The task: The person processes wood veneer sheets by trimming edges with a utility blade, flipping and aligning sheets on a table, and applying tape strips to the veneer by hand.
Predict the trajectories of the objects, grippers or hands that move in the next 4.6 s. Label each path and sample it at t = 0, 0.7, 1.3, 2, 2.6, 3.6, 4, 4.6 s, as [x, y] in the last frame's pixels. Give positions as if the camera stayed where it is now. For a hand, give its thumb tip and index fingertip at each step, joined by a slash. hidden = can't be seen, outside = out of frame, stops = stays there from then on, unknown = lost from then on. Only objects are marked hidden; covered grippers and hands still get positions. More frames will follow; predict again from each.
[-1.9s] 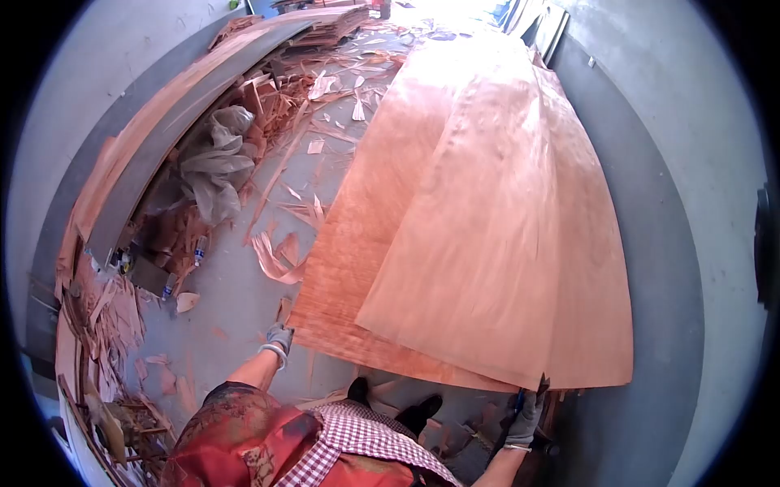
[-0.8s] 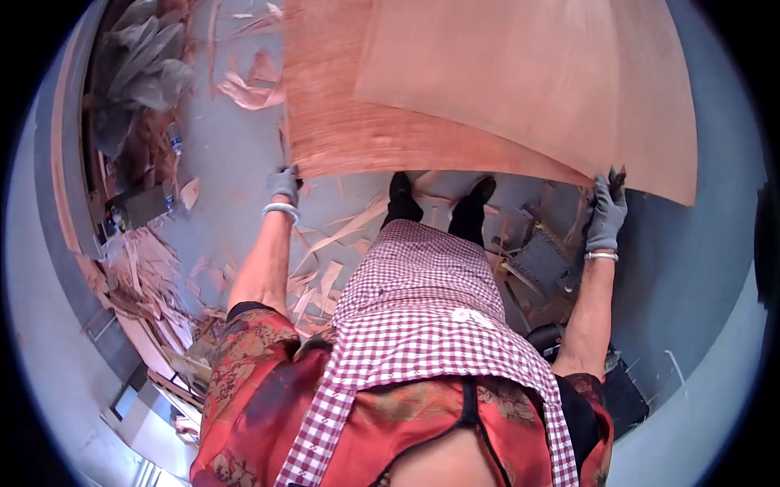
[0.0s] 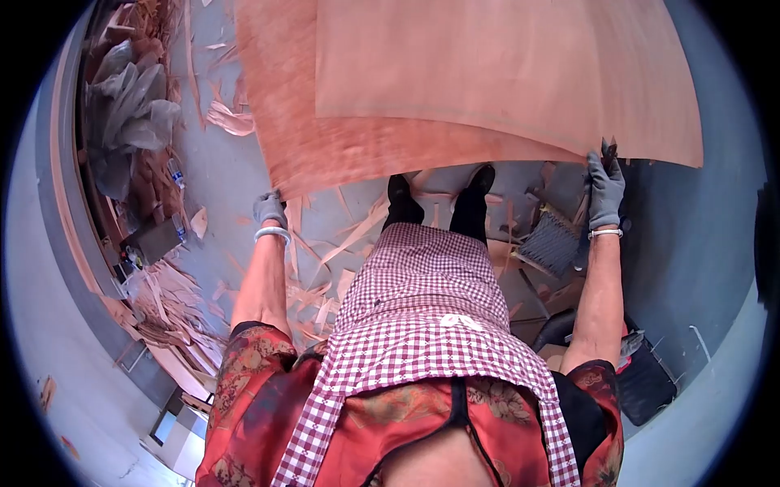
large wood veneer sheet: [469, 73] [479, 9] outside outside hidden outside stops
long blue rod with black handle: [585, 213] [543, 184] [530, 182] [558, 154] [670, 208] hidden hidden [62, 232]
utility knife: [609, 152] [530, 243] [521, 260] hidden hidden [672, 251] [427, 185] [96, 231]
left hand: [277, 186]/[275, 190] [334, 103]/[307, 103] [348, 95]/[338, 95] unknown
right hand: [591, 155]/[600, 143] [530, 244]/[528, 249] [514, 261]/[513, 256] [538, 282]/[535, 283] [654, 263]/[655, 267] [667, 242]/[665, 245] [393, 187]/[400, 192] [103, 235]/[107, 239]

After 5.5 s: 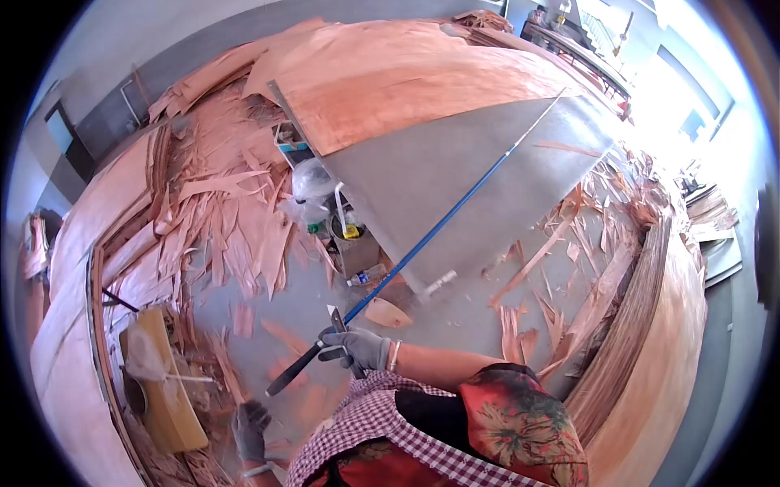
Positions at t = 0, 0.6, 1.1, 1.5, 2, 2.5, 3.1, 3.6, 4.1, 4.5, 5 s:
large wood veneer sheet: [420, 83] [420, 83] [333, 77] [332, 71] [345, 61] [334, 49] [331, 71] [304, 57] [291, 18] [329, 30] [364, 70]
long blue rod with black handle: [439, 228] [345, 171] [313, 134] [338, 119] [360, 94] [302, 133] [288, 133] [280, 129] [361, 93] [354, 167] [338, 229]
utility knife: [335, 320] [329, 162] [334, 135] [333, 125] [333, 108] [304, 59] [330, 87] [302, 64] [300, 11] [353, 66] [363, 159]
left hand: [251, 410]/[256, 407] [210, 229]/[202, 227] [203, 169]/[198, 172] [229, 150]/[228, 154] [263, 115]/[259, 120] [273, 118]/[271, 118] [272, 107]/[272, 113] [267, 78]/[269, 86] [261, 67]/[267, 71] [266, 58]/[275, 60] [275, 113]/[276, 112]
right hand: [327, 337]/[325, 342] [318, 170]/[313, 173] [325, 138]/[322, 141] [325, 124]/[327, 129] [319, 109]/[338, 107] [301, 62]/[308, 64] [323, 86]/[325, 93] [296, 63]/[295, 68] [299, 14]/[298, 16] [349, 68]/[346, 74] [359, 153]/[361, 161]

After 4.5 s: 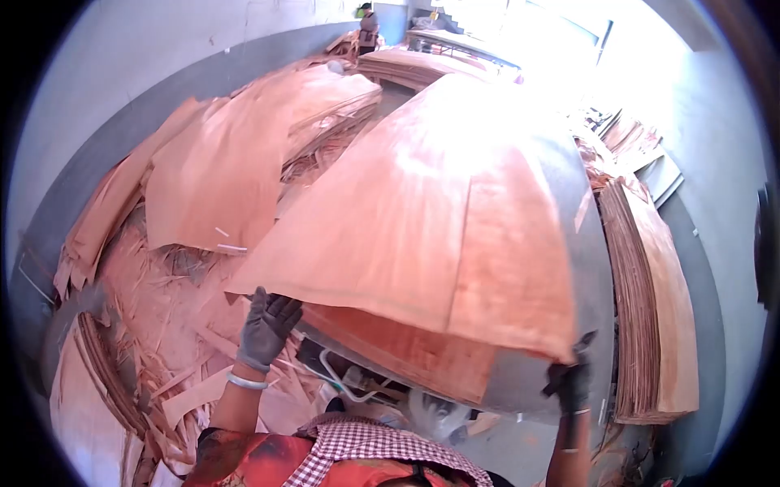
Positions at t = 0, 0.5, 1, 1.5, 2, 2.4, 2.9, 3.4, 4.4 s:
large wood veneer sheet: [433, 219] [461, 257] [447, 244] [448, 245] [457, 247] [488, 277] [488, 306] [445, 262] [440, 268]
long blue rod with black handle: [570, 414] [547, 445] [540, 443] [535, 454] [535, 424] [573, 355] [485, 279] stops
utility knife: [585, 342] [575, 403] [567, 401] [563, 414] [540, 445] [546, 459] [518, 404] [529, 425] [533, 423]
left hand: [258, 292]/[283, 289] [325, 365]/[324, 363] [344, 339]/[344, 335] [322, 323]/[323, 320] [327, 317]/[326, 324] [326, 316]/[324, 322] [344, 333]/[339, 339] stops
right hand: [579, 347]/[570, 351] [566, 400]/[566, 403] [557, 398]/[557, 405] [551, 410]/[552, 415] [522, 444]/[533, 438] [540, 457]/[542, 458] [513, 402]/[505, 400] [523, 423]/[519, 419] [521, 427]/[522, 426]

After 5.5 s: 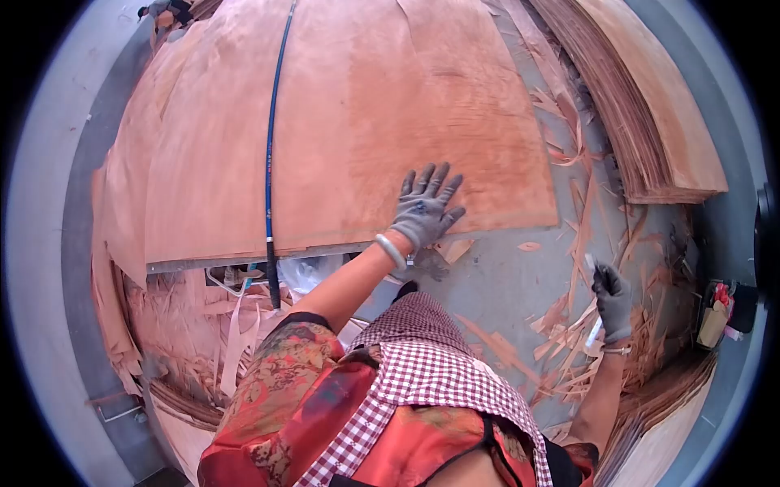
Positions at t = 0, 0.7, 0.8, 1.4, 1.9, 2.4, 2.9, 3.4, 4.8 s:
utility knife: [600, 275] [456, 114] [460, 117] [547, 67] [487, 3] [409, 12] [414, 19] outside outside
white tape strip: [594, 323] [500, 162] [500, 163] [542, 73] [482, 11] [426, 20] [436, 21] outside outside
left hand: [459, 209]/[457, 177] [458, 135]/[450, 113] [461, 135]/[452, 116] [461, 144]/[454, 123] [441, 53]/[420, 45] [434, 39]/[415, 32] [427, 19]/[412, 14] outside outside
right hand: [596, 283]/[596, 266] [458, 122]/[459, 118] [461, 124]/[467, 121] [553, 76]/[550, 79] [493, 8]/[489, 10] [416, 16]/[415, 19] [420, 16]/[419, 18] outside outside

